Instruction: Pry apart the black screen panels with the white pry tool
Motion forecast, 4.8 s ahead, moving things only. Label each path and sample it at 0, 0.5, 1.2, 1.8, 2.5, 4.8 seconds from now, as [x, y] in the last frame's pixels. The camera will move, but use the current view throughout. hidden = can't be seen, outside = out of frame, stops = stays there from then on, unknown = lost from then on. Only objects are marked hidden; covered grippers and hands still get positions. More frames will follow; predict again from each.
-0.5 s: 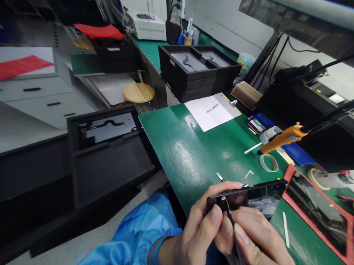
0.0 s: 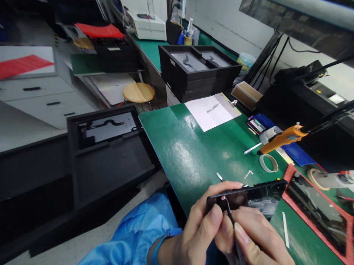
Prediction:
black screen panel: [248, 205] [247, 203] [247, 203] [247, 203] [246, 202] [248, 237]

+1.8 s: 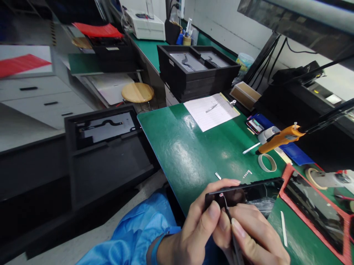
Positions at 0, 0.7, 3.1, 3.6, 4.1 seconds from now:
black screen panel: [245, 202] [244, 201] [246, 236] [194, 197] [167, 176]
white pry tool with blade: hidden hidden hidden [326, 246] [206, 164]

